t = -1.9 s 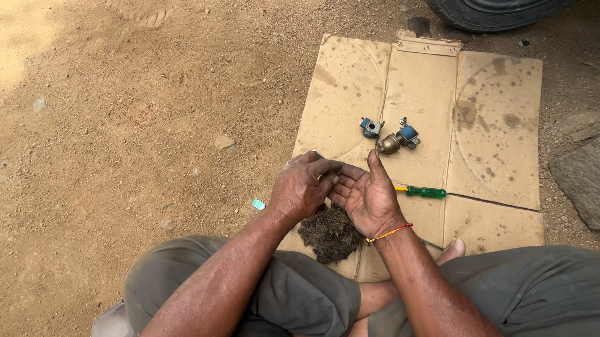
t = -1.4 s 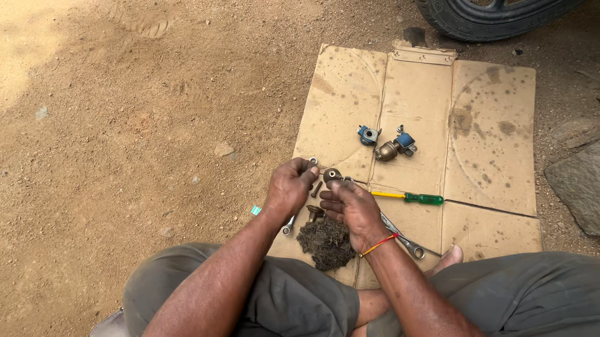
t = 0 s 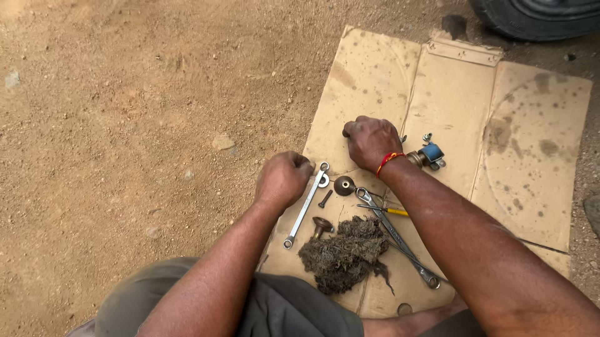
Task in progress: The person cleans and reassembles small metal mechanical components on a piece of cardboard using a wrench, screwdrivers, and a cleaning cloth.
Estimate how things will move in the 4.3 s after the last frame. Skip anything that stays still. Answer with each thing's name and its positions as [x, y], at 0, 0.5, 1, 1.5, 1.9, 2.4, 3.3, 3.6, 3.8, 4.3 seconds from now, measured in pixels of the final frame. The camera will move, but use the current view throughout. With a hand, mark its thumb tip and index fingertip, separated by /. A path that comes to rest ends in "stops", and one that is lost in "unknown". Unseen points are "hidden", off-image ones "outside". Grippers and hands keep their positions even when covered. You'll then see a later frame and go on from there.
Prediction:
brass cup-shaped bowl: [344, 185] [344, 185] [367, 165] [351, 172] [335, 169] [322, 159] [341, 197] [342, 203] [342, 196] hidden
left hand: [312, 170]/[304, 171] [311, 197]/[298, 192] [314, 183]/[298, 177] [358, 198]/[356, 153] [346, 189]/[336, 155] [334, 178]/[324, 151] [337, 218]/[356, 193] [336, 218]/[357, 203] [335, 206]/[354, 195] [345, 185]/[353, 182]
right hand: [354, 139]/[349, 140] [347, 152]/[354, 151] [365, 168]/[370, 159] [368, 171]/[348, 162] [376, 199]/[375, 196] [371, 219]/[385, 222] [353, 207]/[354, 198] [350, 206]/[355, 203] [344, 209]/[345, 198] [339, 250]/[345, 192]

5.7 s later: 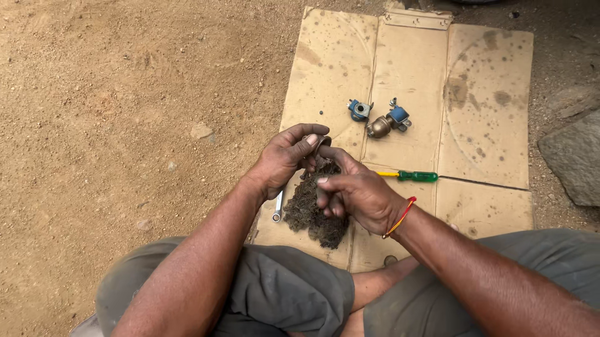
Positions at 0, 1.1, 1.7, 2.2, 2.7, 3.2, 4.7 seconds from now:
brass cup-shaped bowl: [322, 146] [306, 138] [304, 135] [304, 133] [298, 132] hidden [321, 153]
yellow-sleeved screwdriver shaft: [386, 173] [386, 173] [386, 173] [386, 173] [386, 173] [360, 127] [331, 175]
green screwdriver handle: [418, 176] [418, 176] [418, 176] [418, 176] [380, 182] [346, 187] hidden
dark wad of cleaning rag: [317, 208] [307, 204] [308, 216] stops
left hand: [318, 140]/[327, 134] [289, 126]/[308, 124] [287, 121]/[308, 123] [289, 121]/[309, 122] [281, 118]/[303, 120] [358, 184]/[344, 191] [309, 133]/[334, 143]
right hand: [320, 198]/[320, 160] [327, 212]/[318, 192] [403, 171]/[398, 168] [382, 207]/[386, 196] [392, 175]/[387, 168] [355, 146]/[363, 147] [341, 166]/[340, 159]

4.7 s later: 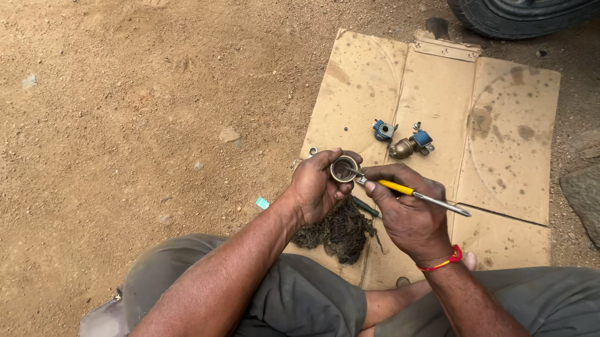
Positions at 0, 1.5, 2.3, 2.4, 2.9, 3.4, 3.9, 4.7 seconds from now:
brass cup-shaped bowl: [344, 168] [346, 165] [349, 177] [351, 181] [347, 169] [343, 163] stops
left hand: [334, 149]/[357, 160] [335, 147]/[355, 156] [345, 156]/[362, 169] [346, 161]/[361, 175] [340, 149]/[356, 156] [328, 147]/[350, 155] [323, 143]/[346, 151] [326, 142]/[350, 153]

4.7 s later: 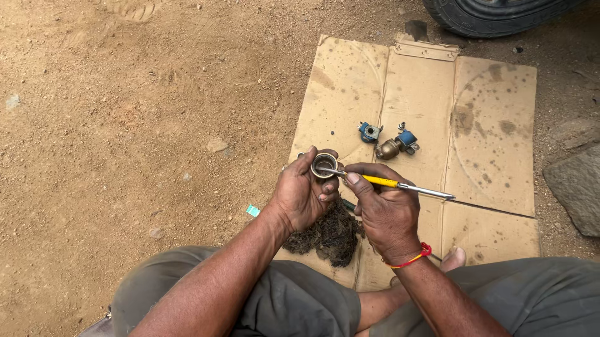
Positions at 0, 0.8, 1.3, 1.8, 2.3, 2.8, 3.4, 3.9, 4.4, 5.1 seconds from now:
yellow-sleeved screwdriver shaft: [387, 183] [393, 172] [389, 171] [385, 171] [384, 177] [380, 184] [380, 181] [372, 191] [387, 180] [384, 183]
left hand: [310, 148]/[334, 157] [318, 146]/[337, 165] [316, 146]/[333, 162] [321, 151]/[336, 172] [323, 153]/[336, 170] [315, 147]/[330, 162] [308, 148]/[331, 158] [310, 146]/[332, 154] [316, 153]/[336, 154] [315, 153]/[335, 170]
right hand: [350, 176]/[348, 171] [353, 177]/[350, 175] [348, 175]/[344, 170] [348, 179]/[345, 176] [345, 181]/[343, 177] [340, 183]/[336, 175] [344, 173]/[342, 166] [343, 175]/[344, 165] [351, 169]/[353, 160] [348, 173]/[349, 167]

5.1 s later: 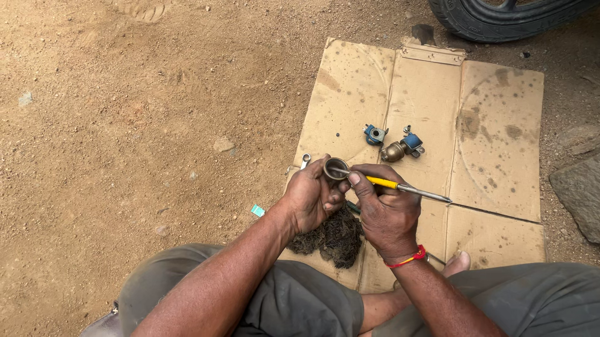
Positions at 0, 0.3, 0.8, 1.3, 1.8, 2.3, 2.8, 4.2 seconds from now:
yellow-sleeved screwdriver shaft: [390, 184] [382, 199] [380, 198] [385, 177] [397, 174] [394, 172] [391, 181] [391, 184]
left hand: [321, 154]/[341, 171] [318, 148]/[339, 164] [321, 147]/[344, 161] [328, 148]/[341, 167] [324, 152]/[341, 169] [323, 152]/[340, 170] [320, 152]/[336, 168] [318, 147]/[332, 157]

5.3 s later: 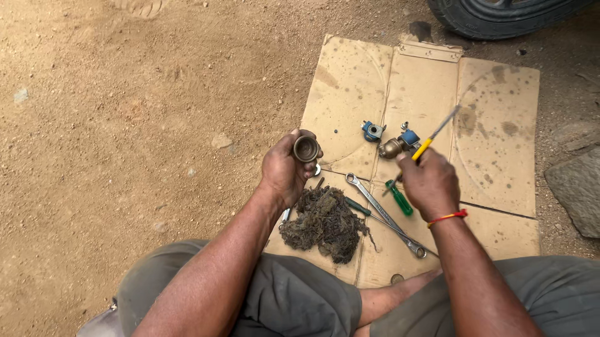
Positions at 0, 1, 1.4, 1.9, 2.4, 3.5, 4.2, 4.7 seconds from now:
brass cup-shaped bowl: [306, 149] [310, 159] [318, 180] [325, 181] [323, 177] [326, 181] [326, 183] [333, 178]
yellow-sleeved screwdriver shaft: [422, 149] [410, 184] stops
left hand: [291, 131]/[311, 135] [291, 143]/[312, 148] [312, 160]/[323, 168] [319, 166]/[332, 176] [322, 162]/[328, 172] [321, 163]/[327, 174] [326, 167]/[330, 180] [333, 167]/[339, 176]
right hand: [404, 157]/[409, 164] [368, 224]/[362, 220] [353, 192]/[357, 188] [329, 199]/[327, 188] [318, 209]/[309, 187] [343, 183]/[347, 179] [326, 201]/[326, 188] [334, 190]/[334, 183]

